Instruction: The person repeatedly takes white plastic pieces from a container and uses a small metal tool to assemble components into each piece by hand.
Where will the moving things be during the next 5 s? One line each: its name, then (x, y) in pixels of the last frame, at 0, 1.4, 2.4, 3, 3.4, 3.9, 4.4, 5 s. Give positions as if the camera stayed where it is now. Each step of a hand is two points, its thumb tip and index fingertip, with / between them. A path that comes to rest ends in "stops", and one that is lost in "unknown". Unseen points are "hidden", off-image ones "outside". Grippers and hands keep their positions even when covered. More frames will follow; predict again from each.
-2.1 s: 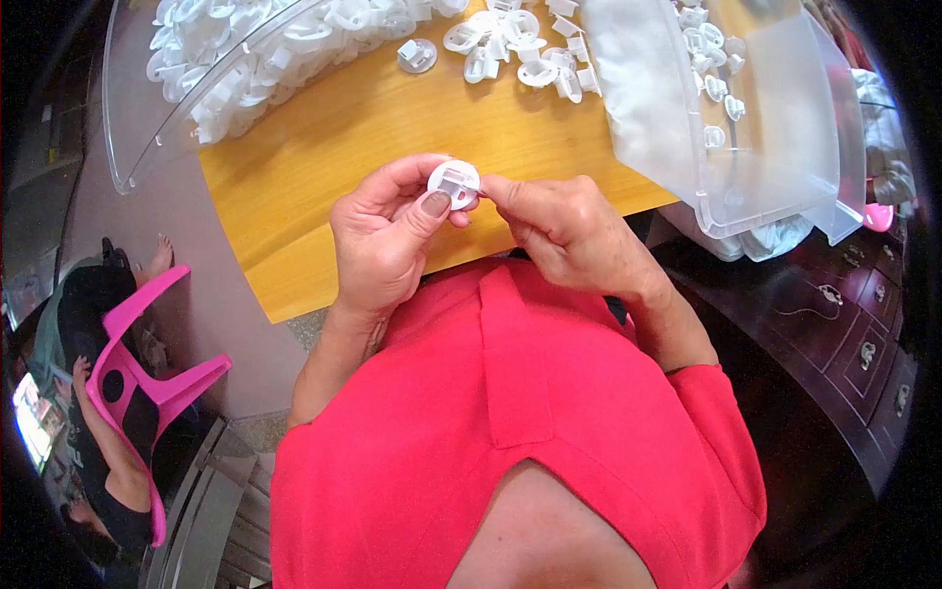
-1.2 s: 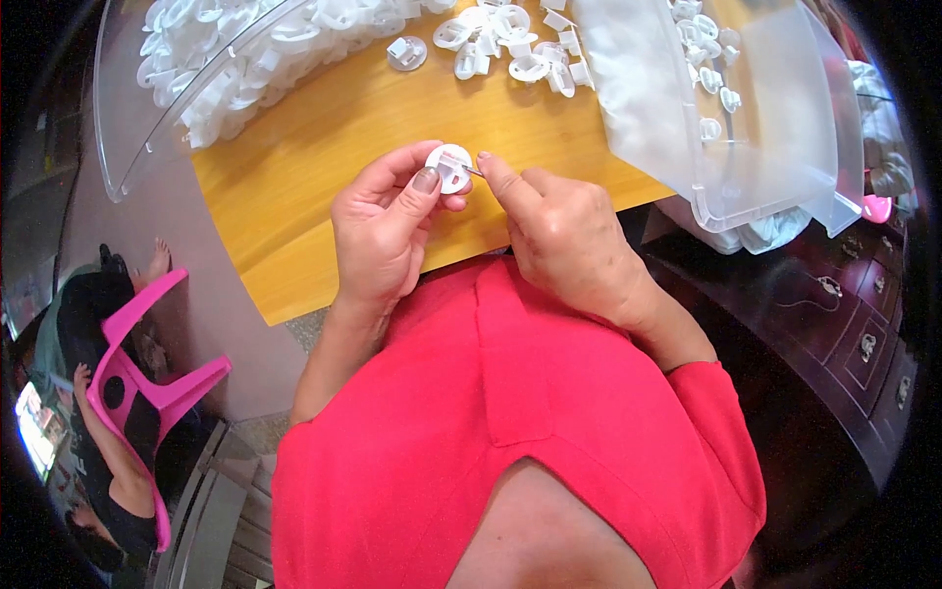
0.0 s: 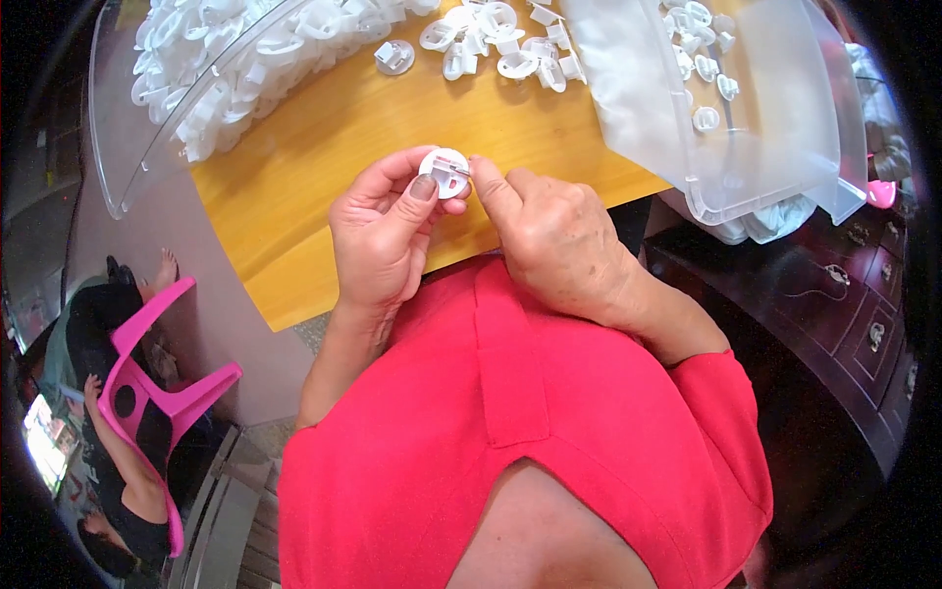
small metal hand tool: (465, 174) (467, 186) (458, 170) (453, 174) (453, 179) (461, 192) stops
right hand: (513, 215)/(485, 161) (506, 214)/(509, 196) (481, 201)/(466, 189) (476, 212)/(465, 182) (488, 210)/(475, 166) (500, 206)/(481, 167) (518, 227)/(481, 175) (504, 222)/(482, 176)

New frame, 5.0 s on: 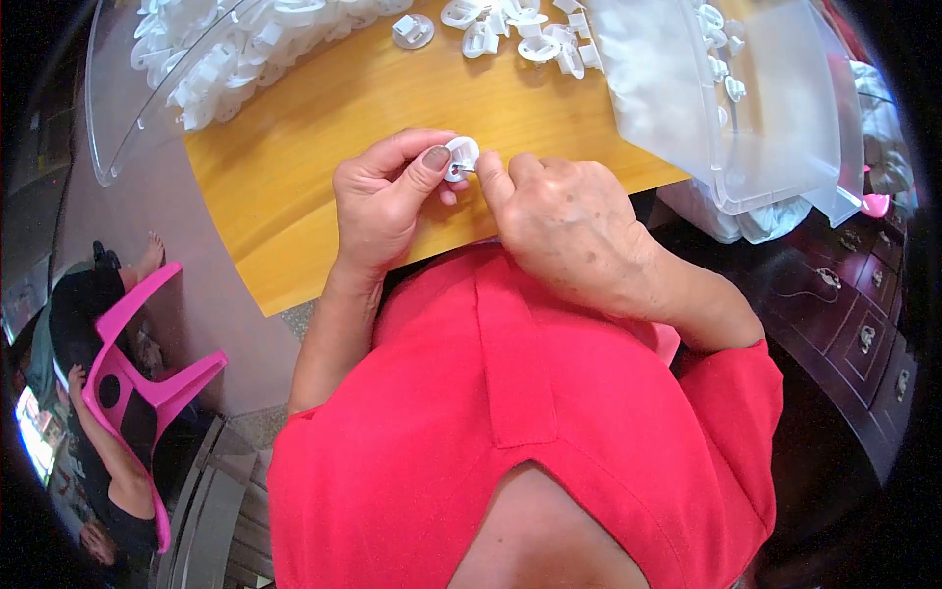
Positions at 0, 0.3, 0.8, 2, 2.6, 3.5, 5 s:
round white plastic piece: (461, 158) (464, 161) (475, 170) hidden hidden hidden hidden
round white plastic piece: (412, 31) (412, 31) (412, 31) (412, 31) (425, 30) (451, 140) (440, 158)
small metal hand tool: (469, 169) (470, 171) (477, 179) hidden hidden (459, 112) (461, 170)
left hand: (443, 154)/(456, 141) (451, 156)/(462, 145) (463, 159)/(472, 155) unknown
right hand: (520, 204)/(500, 157) (515, 202)/(511, 176) (521, 195)/(532, 190) outside outside (460, 151)/(445, 114) (501, 207)/(472, 160)

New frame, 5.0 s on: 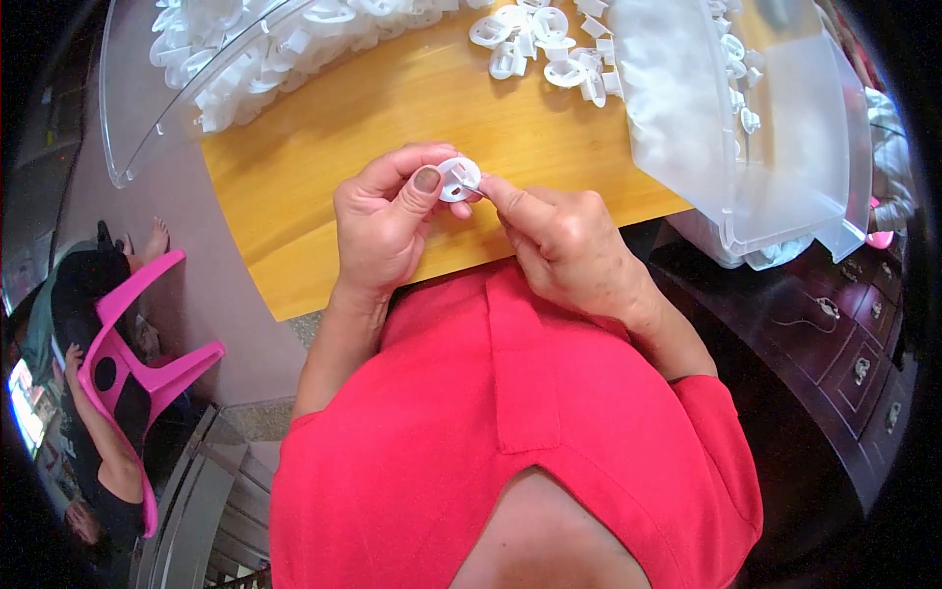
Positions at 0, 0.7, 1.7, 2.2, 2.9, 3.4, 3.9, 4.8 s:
round white plastic piece: (458, 180) (461, 173) (464, 189) (459, 175) (465, 161) (469, 160) (465, 159) (478, 166)
small metal hand tool: (477, 191) (486, 183) (481, 190) (478, 178) (494, 167) (489, 172) (482, 175) (486, 186)
left hand: (433, 174)/(453, 153) (440, 167)/(461, 145) (450, 190)/(467, 164) (435, 170)/(456, 150) (453, 164)/(460, 129) (466, 170)/(468, 137) (463, 171)/(463, 138) (474, 175)/(479, 149)
right hand: (514, 231)/(489, 182) (523, 212)/(488, 182) (523, 224)/(500, 202) (522, 226)/(505, 195) (522, 200)/(504, 193) (509, 207)/(497, 189) (499, 213)/(493, 171) (513, 222)/(513, 175)

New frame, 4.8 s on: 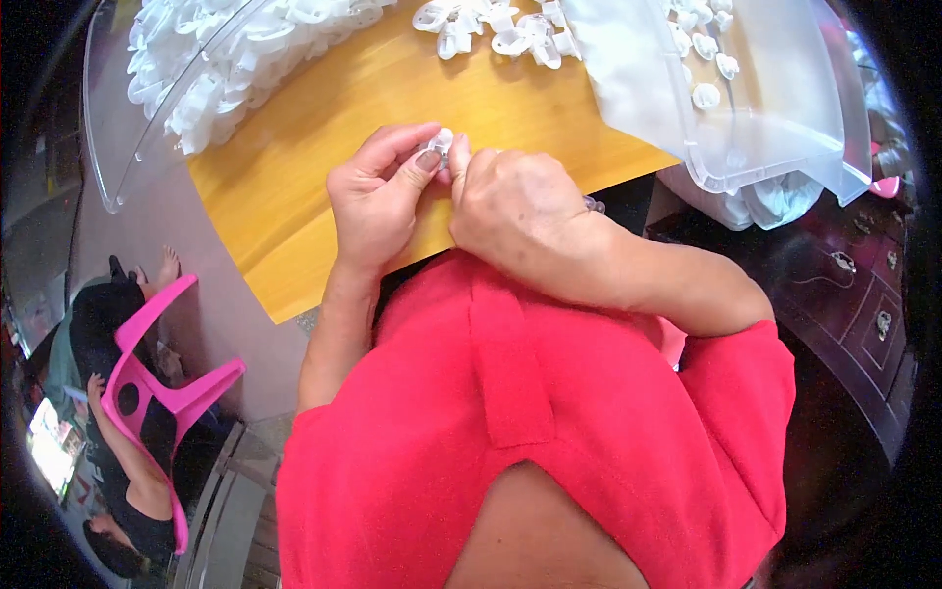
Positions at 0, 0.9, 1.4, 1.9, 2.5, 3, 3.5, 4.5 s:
round white plastic piece: (440, 147) (429, 155) (435, 160) (443, 163) (431, 164) (417, 183) (219, 92) hidden
round white plastic piece: (453, 40) (453, 40) (453, 40) (453, 40) (453, 40) (453, 40) (453, 40) (457, 161)
small metal hand tool: (449, 165) (446, 161) (446, 168) (451, 170) (463, 164) (465, 200) (493, 191) (482, 125)
left hand: (434, 156)/(436, 130) (406, 145)/(430, 128) (423, 148)/(441, 139) (433, 152)/(446, 147) (400, 147)/(429, 142) (385, 171)/(407, 158) (270, 33)/(256, 3) (465, 190)/(449, 139)
right hand: (482, 197)/(475, 150) (503, 195)/(469, 146) (495, 193)/(476, 151) (488, 195)/(492, 184) (520, 197)/(486, 156) (512, 232)/(513, 217) (532, 226)/(530, 210) (481, 163)/(456, 150)

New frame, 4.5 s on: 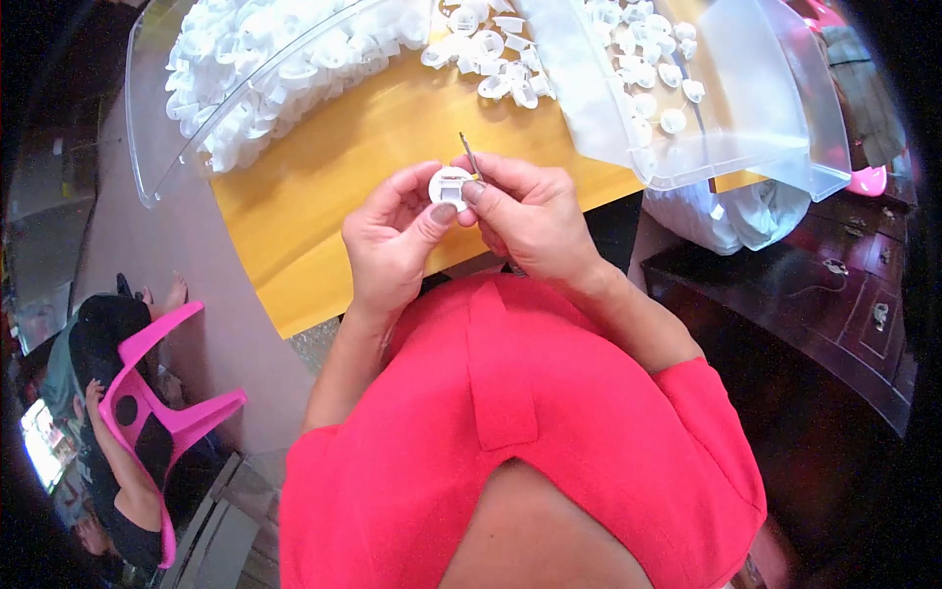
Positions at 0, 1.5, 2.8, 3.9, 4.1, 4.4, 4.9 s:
round white plastic piece: (450, 188) (430, 192) (444, 212) (441, 210) (439, 198) stops
small metal hand tool: (469, 156) (450, 195) (460, 210) stops
left hand: (455, 210)/(442, 168) (412, 200)/(422, 170) (438, 218)/(445, 195) (432, 221)/(438, 188) (426, 209)/(431, 173) (434, 214)/(431, 179) (437, 214)/(432, 180)
right hand: (468, 187)/(449, 178) (489, 223)/(457, 192) (501, 244)/(487, 220) (493, 236)/(475, 222) (482, 226)/(456, 211) (481, 233)/(453, 209) (474, 231)/(452, 210)

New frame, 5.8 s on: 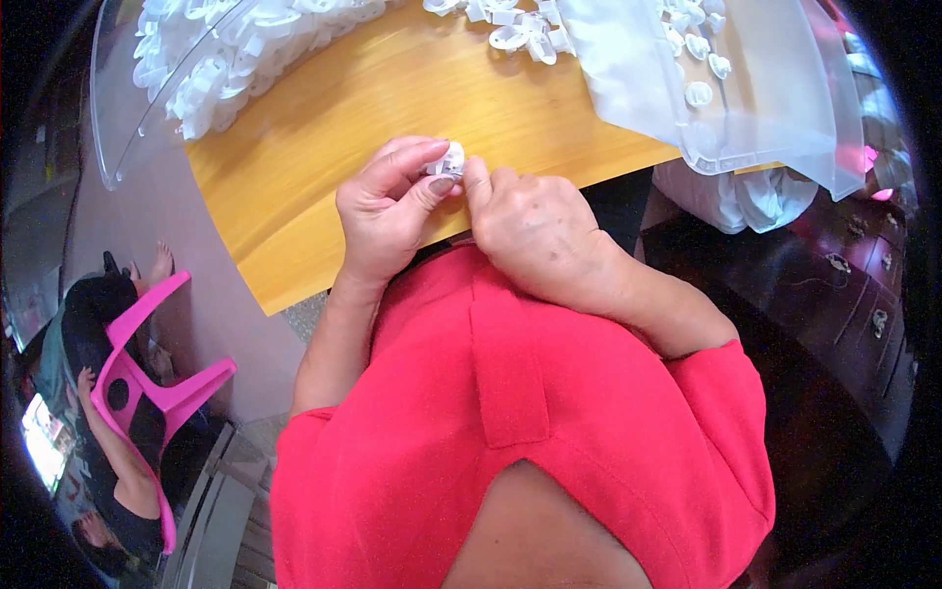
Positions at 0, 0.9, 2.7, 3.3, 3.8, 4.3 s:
left hand: (449, 182)/(447, 153) (443, 181)/(440, 150) (411, 165)/(423, 129) (415, 168)/(432, 138) (436, 182)/(450, 153) (446, 183)/(456, 154)
right hand: (493, 205)/(487, 175) (481, 207)/(481, 179) (509, 205)/(487, 165) (501, 210)/(477, 173) (500, 204)/(487, 180) (489, 211)/(503, 196)

